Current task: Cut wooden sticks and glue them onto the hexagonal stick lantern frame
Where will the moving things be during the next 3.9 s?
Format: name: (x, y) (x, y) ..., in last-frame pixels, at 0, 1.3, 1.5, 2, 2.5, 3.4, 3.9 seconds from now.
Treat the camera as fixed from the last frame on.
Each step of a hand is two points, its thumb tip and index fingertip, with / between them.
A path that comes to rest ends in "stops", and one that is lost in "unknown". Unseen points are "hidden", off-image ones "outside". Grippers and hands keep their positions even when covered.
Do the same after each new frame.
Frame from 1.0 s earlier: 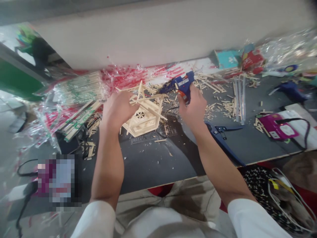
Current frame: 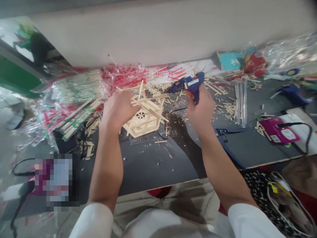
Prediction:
blue hot glue gun with orange trigger: (191, 84) (192, 97) (190, 101) (197, 102) hidden hidden hidden
thin wooden stick: (153, 98) (153, 98) (151, 98) (147, 101) (151, 91) (156, 90) (156, 80)
left hand: (138, 106)/(134, 105) (136, 106)/(134, 105) (136, 103)/(135, 107) (143, 107)/(147, 107) (145, 98)/(138, 108) (148, 93)/(150, 94) (148, 91)/(150, 91)
right hand: (187, 96)/(191, 85) (185, 105)/(192, 102) (184, 105)/(192, 97) (142, 102)/(141, 103) (155, 89)/(162, 89) (158, 89)/(166, 88) (150, 83)/(152, 83)

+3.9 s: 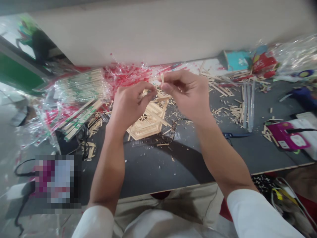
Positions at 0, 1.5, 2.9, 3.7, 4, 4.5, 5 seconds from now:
thin wooden stick: (161, 81) (158, 98) (162, 98) (155, 100) (154, 98) (162, 98) (160, 99)
left hand: (152, 93)/(154, 92) (153, 99)/(155, 98) (151, 100)/(153, 97) (154, 102)/(152, 102) (153, 102)/(152, 102) (151, 100)/(150, 103) (144, 107)/(142, 111)
right hand: (155, 86)/(157, 84) (160, 98)/(159, 98) (179, 93)/(172, 92) (158, 99)/(157, 103) (157, 99)/(154, 102) (170, 86)/(161, 91) (224, 65)/(216, 61)

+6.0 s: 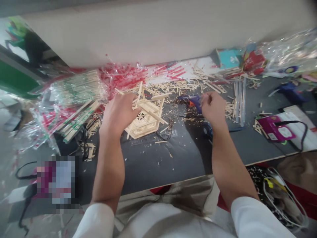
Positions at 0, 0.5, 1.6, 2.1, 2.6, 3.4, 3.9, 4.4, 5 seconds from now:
blue hot glue gun with orange trigger: (195, 103) (195, 103) (191, 91) (180, 96) (183, 96) (193, 93) (198, 92) (203, 92) (192, 102)
thin wooden stick: hidden hidden (152, 102) hidden hidden (152, 102) (152, 102) (151, 102) (140, 97)
right hand: (204, 96)/(202, 98) (192, 107)/(197, 99) (186, 101)/(191, 100) (181, 104)/(182, 100) (183, 103)/(183, 96) (190, 103)/(188, 95) (193, 103)/(192, 94) (197, 103)/(195, 94) (189, 108)/(194, 104)

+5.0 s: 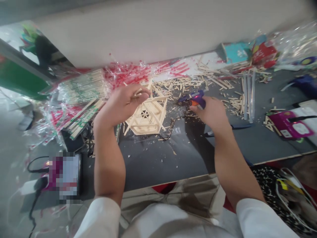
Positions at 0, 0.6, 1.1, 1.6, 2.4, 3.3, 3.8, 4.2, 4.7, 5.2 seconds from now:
blue hot glue gun with orange trigger: (195, 99) hidden hidden (204, 114) stops
thin wooden stick: (142, 94) (142, 96) (154, 86) (161, 82) (161, 96) (160, 97) (160, 97) (160, 97) (156, 96) hidden
left hand: (145, 95)/(149, 96) (147, 99)/(148, 102) (146, 94)/(147, 100) (148, 91)/(150, 92) (152, 101)/(152, 100) (151, 102)/(151, 99) (152, 100)/(153, 99) (152, 101)/(154, 100) (150, 101)/(153, 99) (140, 96)/(140, 97)
right hand: (193, 105)/(198, 101) (145, 94)/(139, 95) (161, 80)/(161, 81) (171, 75)/(172, 75) (175, 93)/(172, 96) (172, 95)/(172, 98) (172, 96)/(173, 98) (176, 96)/(174, 99) (157, 96)/(157, 101) (156, 97)/(156, 102)

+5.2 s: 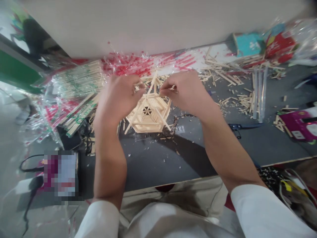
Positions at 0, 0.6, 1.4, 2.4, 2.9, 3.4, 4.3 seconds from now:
left hand: (142, 91)/(142, 92) (123, 87)/(122, 89) (124, 89)/(124, 92) (138, 108)/(133, 115) (132, 104)/(129, 106) (129, 100)/(131, 101) (139, 98)/(138, 99)
right hand: (160, 92)/(160, 98) (159, 94)/(157, 99) (160, 94)/(159, 97) (183, 80)/(183, 86) (184, 67)/(190, 82) (176, 83)/(173, 87) (201, 84)/(210, 83)

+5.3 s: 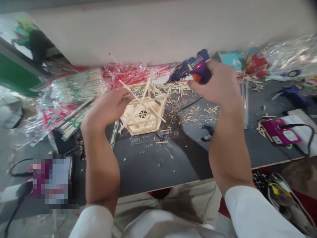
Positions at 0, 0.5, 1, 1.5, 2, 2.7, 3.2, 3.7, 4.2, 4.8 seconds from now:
blue hot glue gun with orange trigger: (193, 67) (179, 73) (181, 74) (183, 73) (187, 72) (194, 71) (199, 70) (198, 83) (194, 90) (184, 103)
thin wooden stick: (149, 100) (148, 100) (148, 100) (149, 100) (150, 99) (150, 98) (151, 97) (155, 96) (161, 94) (157, 94)
left hand: (131, 97)/(132, 102) (133, 99)/(134, 103) (135, 100)/(137, 105) (133, 100)/(136, 105) (134, 100)/(135, 106) (134, 100)/(136, 105) (133, 100)/(135, 99) (129, 85)/(131, 89) (144, 97)/(151, 96) (141, 97)/(143, 97)
right hand: (188, 82)/(193, 79) (182, 85)/(181, 82) (184, 87)/(184, 84) (187, 85)/(186, 83) (188, 84)/(187, 83) (194, 84)/(200, 82) (198, 83)/(208, 81) (197, 94)/(204, 93) (171, 88)/(169, 85) (166, 86)/(175, 90)

